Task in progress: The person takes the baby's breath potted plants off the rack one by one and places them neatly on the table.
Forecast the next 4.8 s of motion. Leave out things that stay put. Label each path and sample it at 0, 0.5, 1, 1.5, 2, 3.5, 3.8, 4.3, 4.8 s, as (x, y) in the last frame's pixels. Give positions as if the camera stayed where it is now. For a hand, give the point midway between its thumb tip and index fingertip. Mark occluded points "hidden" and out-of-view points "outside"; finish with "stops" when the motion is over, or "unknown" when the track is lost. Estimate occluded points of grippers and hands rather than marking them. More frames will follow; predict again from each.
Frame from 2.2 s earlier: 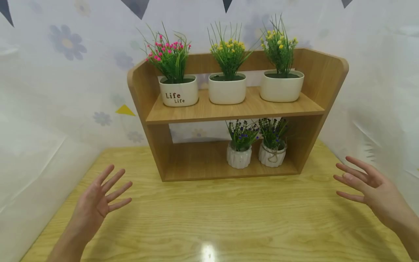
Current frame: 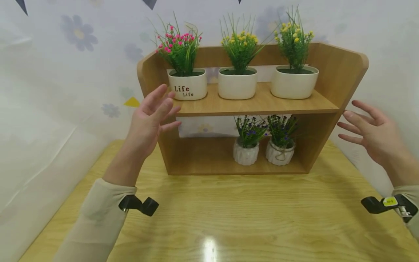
pink-flowered plant in white "Life" pot: (185, 71) (185, 71) (185, 71) (185, 71) (185, 71) (190, 71) (191, 71) (192, 70) (191, 78)
left hand: (171, 92) (173, 80) (173, 76) (176, 74) (180, 75) (185, 76) (185, 75) (186, 76) (185, 84)
right hand: (352, 108) (342, 104) (337, 103) stops

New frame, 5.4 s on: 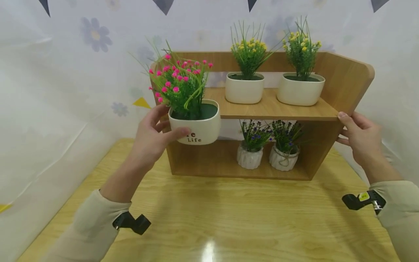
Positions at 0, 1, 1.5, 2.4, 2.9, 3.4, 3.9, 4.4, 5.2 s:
pink-flowered plant in white "Life" pot: (190, 106) (158, 149) (139, 165) (120, 178) (110, 183) (106, 187) stops
left hand: (184, 115) (154, 155) (134, 168) (110, 183) (101, 188) (94, 191) (94, 193) (86, 201) (122, 212)

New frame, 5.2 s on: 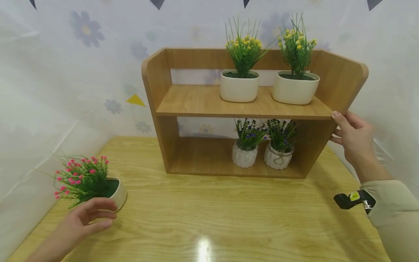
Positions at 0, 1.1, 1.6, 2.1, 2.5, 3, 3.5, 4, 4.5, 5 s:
left hand: (115, 212) (175, 166) (189, 143) (200, 113) (213, 89) (222, 76) (224, 75) (230, 74) stops

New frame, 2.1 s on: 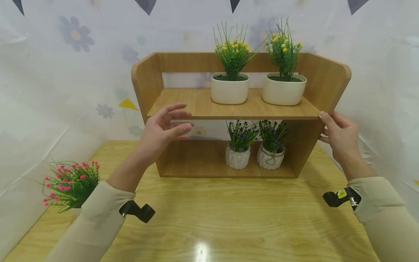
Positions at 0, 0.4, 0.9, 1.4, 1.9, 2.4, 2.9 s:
left hand: (190, 115) (202, 92) (211, 79) (214, 77) (220, 77) stops

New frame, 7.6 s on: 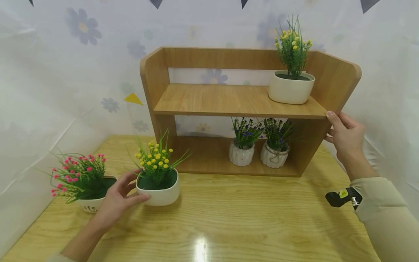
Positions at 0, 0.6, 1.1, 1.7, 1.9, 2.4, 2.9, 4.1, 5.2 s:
yellow-flowered plant in white oval pot: (158, 178) (156, 182) (155, 184) (151, 184) stops
left hand: (147, 183) (145, 186) (144, 187) (140, 189) (140, 189) (138, 192) (127, 204) (178, 205) (222, 163)

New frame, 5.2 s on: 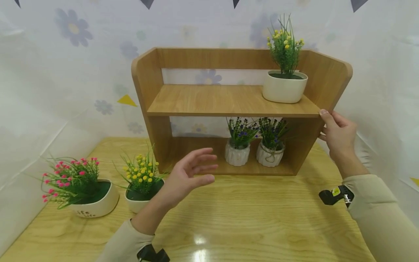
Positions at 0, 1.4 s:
left hand: (216, 164) (259, 88)

